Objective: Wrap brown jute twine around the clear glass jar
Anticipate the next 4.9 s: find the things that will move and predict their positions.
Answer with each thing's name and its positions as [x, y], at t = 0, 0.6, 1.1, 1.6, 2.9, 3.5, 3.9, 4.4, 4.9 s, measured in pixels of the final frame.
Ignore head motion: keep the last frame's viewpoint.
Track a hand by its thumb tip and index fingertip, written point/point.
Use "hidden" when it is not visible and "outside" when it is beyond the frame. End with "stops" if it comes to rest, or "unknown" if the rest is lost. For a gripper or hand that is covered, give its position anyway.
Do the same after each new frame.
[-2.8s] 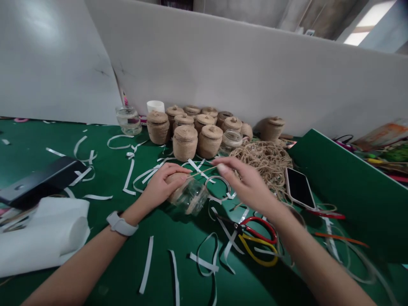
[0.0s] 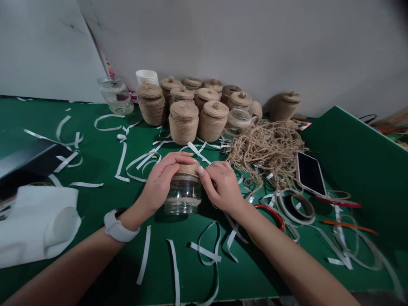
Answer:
clear glass jar partly wrapped in twine: [184, 189] [185, 185] [184, 187] [188, 182] [184, 180] [185, 181] [191, 181] [199, 182] [198, 181]
left hand: [178, 162]/[193, 165] [188, 164]/[188, 157] [191, 162]/[192, 157] [184, 160]/[197, 158] [171, 148]/[177, 148] [180, 154]/[187, 162] [187, 172]/[188, 158] [199, 184]/[191, 159] [190, 169]/[191, 157]
right hand: [199, 171]/[204, 186] [199, 164]/[203, 179] [195, 167]/[200, 181] [205, 163]/[206, 177] [176, 204]/[183, 161] [183, 196]/[187, 164] [190, 190]/[187, 158] [211, 160]/[194, 159] [192, 190]/[190, 158]

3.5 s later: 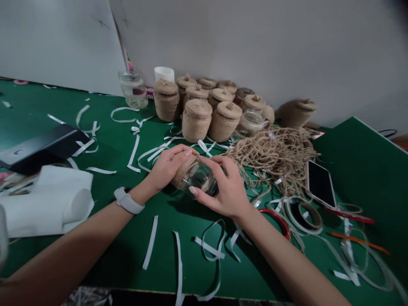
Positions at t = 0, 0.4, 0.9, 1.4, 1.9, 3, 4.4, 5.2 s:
clear glass jar partly wrapped in twine: [194, 175] [201, 175] [208, 178] [208, 176] [208, 174] [211, 175] [212, 187] [213, 187]
left hand: [193, 148]/[197, 157] [200, 166]/[199, 154] [208, 180]/[202, 155] [202, 164]/[202, 153] [211, 186]/[203, 144] [209, 181]/[206, 155] [214, 187]/[208, 170] [210, 187]/[212, 168]
right hand: [192, 190]/[198, 159] [200, 184]/[199, 153] [224, 157]/[205, 155] [201, 184]/[202, 154] [203, 189]/[205, 148] [207, 188]/[207, 153] [213, 163]/[213, 160] [220, 159]/[215, 149]

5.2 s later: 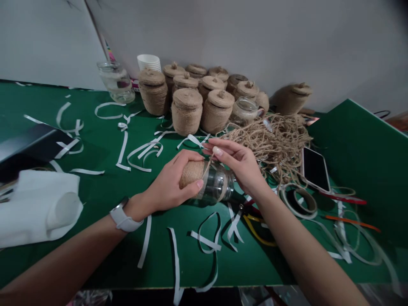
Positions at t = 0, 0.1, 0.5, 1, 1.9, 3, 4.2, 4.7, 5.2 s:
left hand: [203, 181]/[203, 162] [201, 183]/[203, 163] [204, 177]/[201, 169] [202, 177]/[200, 162] [206, 184]/[202, 153] [204, 180]/[203, 150] [201, 178]/[201, 156] [203, 172]/[205, 153] [202, 173]/[202, 146]
right hand: [211, 152]/[206, 141] [208, 158]/[204, 143] [204, 162]/[203, 138] [203, 160]/[206, 135] [200, 168]/[198, 141] [203, 167]/[202, 137] [202, 159]/[202, 148] [207, 155]/[204, 157] [203, 158]/[199, 150]

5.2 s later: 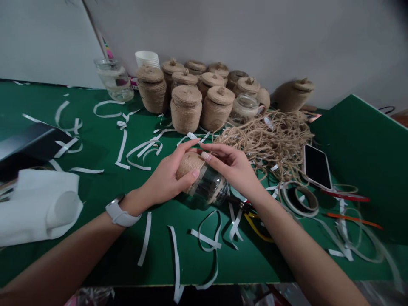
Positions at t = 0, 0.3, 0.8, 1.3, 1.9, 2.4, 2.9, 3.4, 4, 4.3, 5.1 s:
clear glass jar partly wrapped in twine: [203, 180] [203, 180] [201, 184] [198, 188] [202, 186] [201, 186] [203, 186] [195, 186] [191, 183] [194, 177] [200, 173]
brown jute twine: [272, 141] [273, 141] [269, 141] [273, 139] [281, 136] [284, 137] [282, 138] stops
left hand: [201, 171]/[201, 143] [201, 175]/[201, 157] [197, 176]/[200, 161] [192, 184]/[198, 168] [197, 181]/[200, 167] [199, 178]/[199, 164] [199, 181]/[205, 151] [191, 175]/[197, 141] [192, 178]/[195, 154] [190, 179]/[197, 144] [188, 190]/[191, 149]
right hand: [202, 156]/[198, 148] [208, 149]/[206, 141] [258, 93]/[263, 87] [256, 99]/[263, 100] [203, 165]/[213, 170] [199, 161]/[212, 171] [201, 162]/[213, 169] [204, 166]/[215, 177] [210, 166]/[211, 175] [211, 163]/[213, 170] [213, 159]/[217, 167]

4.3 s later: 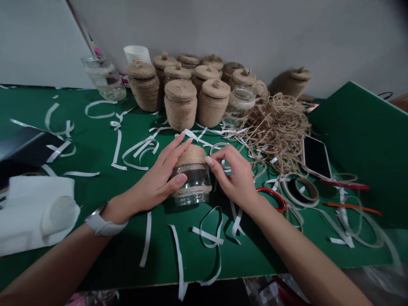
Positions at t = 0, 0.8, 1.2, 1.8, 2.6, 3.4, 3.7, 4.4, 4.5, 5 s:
left hand: [188, 177]/[193, 141] [186, 188]/[188, 146] [187, 166]/[189, 149] [201, 193]/[208, 155] [186, 175]/[186, 135] [201, 189]/[211, 152] [185, 169]/[190, 158] [189, 174]/[190, 144] [189, 175]/[192, 143] [185, 167]/[192, 151]

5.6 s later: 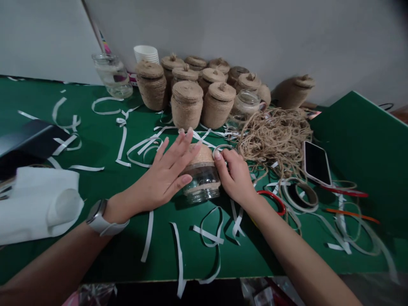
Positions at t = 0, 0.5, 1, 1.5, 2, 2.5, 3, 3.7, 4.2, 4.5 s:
clear glass jar partly wrapped in twine: [200, 173] [192, 174] [191, 176] [197, 178] [195, 176] [189, 177] [204, 175] [200, 178] [195, 177] [195, 179]
left hand: [194, 178]/[205, 145] [185, 165]/[195, 155] [195, 178]/[199, 157] [195, 172]/[194, 153] [186, 154]/[195, 145] [184, 165]/[194, 162] [202, 187]/[203, 144] [203, 185]/[211, 150] [195, 170]/[188, 156] [192, 166]/[200, 160]
right hand: [215, 154]/[220, 168] [214, 156]/[219, 170] [207, 159]/[217, 174] [211, 160]/[217, 173] [217, 153]/[222, 169] [204, 160]/[216, 177] [219, 153]/[228, 171] [207, 156]/[217, 172] [206, 157]/[218, 173] [209, 154]/[219, 171]

